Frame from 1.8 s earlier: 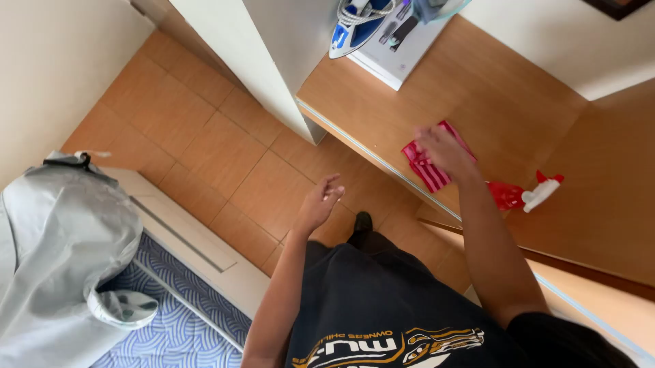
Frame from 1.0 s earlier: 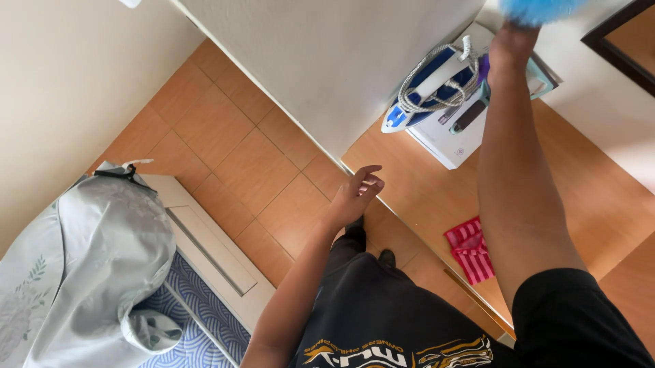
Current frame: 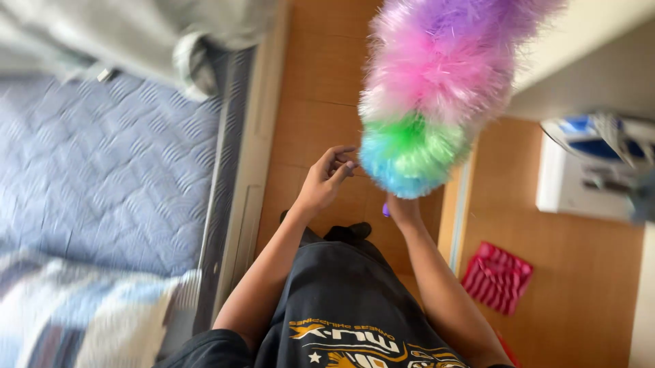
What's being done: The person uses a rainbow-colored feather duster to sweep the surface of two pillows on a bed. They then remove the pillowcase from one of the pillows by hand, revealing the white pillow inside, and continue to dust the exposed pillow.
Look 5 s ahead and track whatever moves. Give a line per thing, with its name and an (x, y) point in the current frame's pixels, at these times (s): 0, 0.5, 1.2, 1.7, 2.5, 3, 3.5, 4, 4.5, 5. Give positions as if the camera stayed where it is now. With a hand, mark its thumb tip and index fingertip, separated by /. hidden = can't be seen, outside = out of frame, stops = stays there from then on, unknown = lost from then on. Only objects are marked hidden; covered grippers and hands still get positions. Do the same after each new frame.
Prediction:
rainbow feather duster: (438, 82) (233, 121) (122, 313) (112, 233) (145, 168) (1, 54) (129, 147) (142, 173) outside (105, 259)
patchwork pillow with striped back: (87, 317) (87, 317) outside outside (27, 310) outside outside outside outside outside
left hand: (352, 165)/(353, 151) (211, 291)/(224, 274) (189, 333)/(198, 313) (88, 318)/(89, 298) (195, 283)/(215, 299) outside/(93, 353) (150, 340)/(168, 335) (153, 334)/(170, 332) (117, 365)/(128, 334) (127, 360)/(128, 333)
right hand: (390, 177)/(384, 180) (309, 182)/(328, 185) (210, 284)/(209, 271) (193, 216)/(206, 210) (210, 182)/(222, 167) (128, 151)/(136, 144) (185, 159)/(204, 155) (203, 170)/(215, 162) (155, 301)/(154, 300) (186, 233)/(192, 231)

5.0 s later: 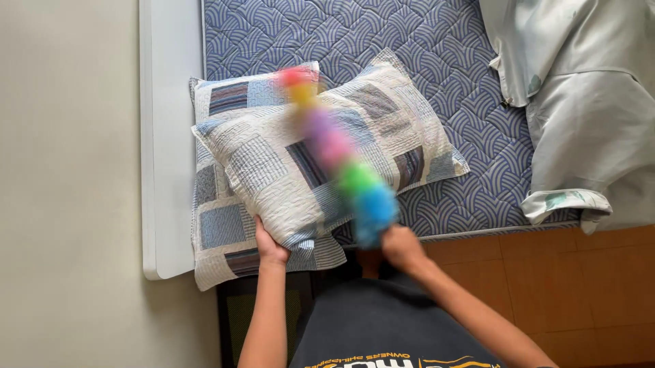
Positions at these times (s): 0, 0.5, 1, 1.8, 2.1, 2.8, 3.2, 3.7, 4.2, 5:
rainbow feather duster: (336, 153) (434, 155) (332, 187) (289, 155) (275, 103) (416, 95) (430, 70) (457, 84) (430, 142) (470, 159)
left hand: (255, 214)/(275, 200) (255, 200)/(271, 183) (241, 217)/(265, 200) (284, 228)/(282, 239) (286, 229)/(280, 238) (289, 229)/(284, 238) (287, 230)/(282, 239) (287, 228)/(283, 238) (276, 231)/(294, 233) (270, 226)/(291, 216)
right hand: (389, 234)/(389, 236) (447, 217)/(449, 225) (410, 227)/(414, 233) (358, 210)/(359, 209) (354, 179)/(358, 180) (404, 197)/(408, 194) (437, 157)/(437, 167) (473, 152)/(474, 160) (424, 205)/(428, 217) (477, 218)/(482, 228)

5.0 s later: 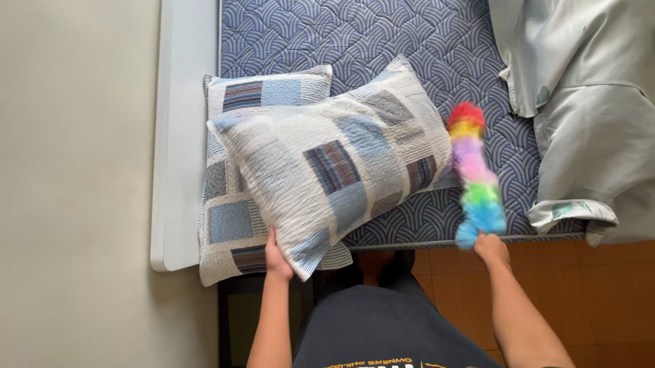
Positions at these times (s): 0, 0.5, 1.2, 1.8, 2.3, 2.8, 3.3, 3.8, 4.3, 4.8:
rainbow feather duster: (473, 172) (223, 295) (371, 174) (400, 143) (266, 229) (364, 118) (472, 116) (403, 152) (262, 119) (445, 111)
patchwork pillow with striped back: (336, 158) (340, 162) (335, 161) (336, 159) (338, 156) (343, 157) (335, 154) (317, 160) (332, 118) (315, 147)
left hand: (272, 227)/(293, 218) (283, 231)/(282, 237) (303, 224)/(278, 212) (320, 228)/(300, 200) (322, 229)/(301, 203) (320, 227)/(272, 216) (303, 236)/(270, 224) (254, 137)/(250, 139) (236, 144)/(243, 155) (249, 203)/(253, 200)
right hand: (477, 231)/(481, 241) (344, 270)/(344, 266) (405, 241)/(414, 246) (428, 202)/(434, 202) (364, 220)/(362, 218) (396, 190)/(394, 192) (462, 166)/(466, 170) (408, 220)/(416, 230) (350, 204)/(346, 200) (430, 183)/(433, 193)

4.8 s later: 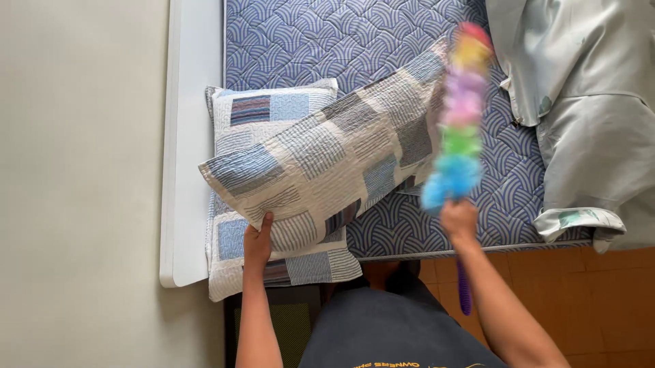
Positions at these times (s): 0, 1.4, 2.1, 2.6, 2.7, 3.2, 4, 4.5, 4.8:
rainbow feather duster: (463, 121) (478, 115) (448, 160) (432, 188) (430, 181) (416, 150) (441, 153) (293, 238) (464, 163)
patchwork pillow with striped back: (333, 158) (340, 161) (330, 159) (311, 147) (310, 145) (347, 146) (334, 168) (344, 163) (337, 166)
left hand: (269, 215)/(271, 212) (278, 225)/(282, 219) (263, 221)/(262, 212) (265, 212)/(249, 213) (255, 204)/(252, 206) (279, 181)/(302, 169) (278, 232)/(297, 218) (282, 236)/(297, 222) (278, 228)/(298, 214)
right hand: (448, 193)/(450, 202) (463, 171)/(467, 181) (458, 199)/(460, 212) (429, 240)/(434, 252) (429, 237)/(433, 249) (432, 229)/(433, 240) (460, 218)/(463, 222) (391, 265)/(389, 263) (475, 222)/(482, 231)

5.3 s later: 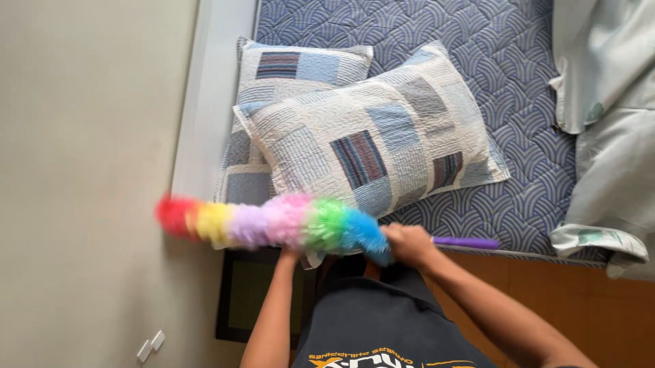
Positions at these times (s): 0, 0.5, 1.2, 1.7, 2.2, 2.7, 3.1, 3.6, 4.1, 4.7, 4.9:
rainbow feather duster: (287, 222) (344, 117) (478, 152) (474, 163) (487, 235) (495, 259) (537, 197) (508, 207) (555, 139) (560, 121) (488, 140)
patchwork pillow with striped back: (366, 143) (368, 147) (360, 150) (428, 92) (410, 125) (415, 130) (413, 134) (404, 148) (407, 152) (404, 148) (406, 145)
left hand: (313, 228)/(305, 214) (321, 229)/(310, 221) (282, 181)/(264, 178) (455, 33)/(456, 20) (300, 171)/(300, 170) (319, 162)/(309, 171) (323, 180)/(321, 188) (325, 216)/(316, 227) (325, 191)/(302, 191) (322, 188)/(308, 200) (324, 185)/(315, 194)
right hand: (386, 236)/(385, 233) (400, 184)/(400, 183) (475, 209)/(484, 222) (465, 214)/(466, 225) (481, 265)/(485, 280) (480, 322)/(482, 339) (525, 280)/(537, 272) (486, 266)/(487, 281) (511, 201)/(524, 200) (506, 201)/(509, 195) (481, 203)/(486, 219)

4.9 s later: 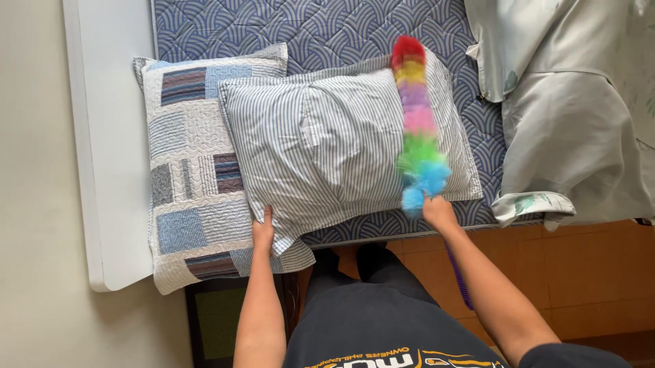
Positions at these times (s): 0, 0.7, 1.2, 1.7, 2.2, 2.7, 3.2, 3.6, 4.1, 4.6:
rainbow feather duster: (419, 125) (391, 129) (165, 237) (447, 111) (409, 104) (281, 158) (524, 98) (495, 133) (518, 160) (356, 159)
patchwork pillow with striped back: (343, 145) (344, 148) (350, 144) (351, 143) (331, 147) (341, 144) (341, 151) (337, 150) (352, 142) (368, 142)
left hand: (269, 206)/(265, 215) (273, 206)/(274, 208) (279, 207)/(282, 208) (279, 214)/(279, 215) (299, 214)/(282, 189) (274, 220)/(239, 229) (268, 222)/(266, 229) (263, 218)/(269, 233) (304, 180)/(331, 179) (279, 181)/(305, 177)
right hand: (424, 190)/(433, 202) (418, 188)/(433, 195) (294, 227)/(296, 218) (442, 166)/(447, 171) (443, 159)/(448, 160) (383, 172)/(388, 169) (495, 164)/(488, 181) (483, 208)/(480, 220) (456, 234)/(457, 227) (381, 251)/(381, 259)

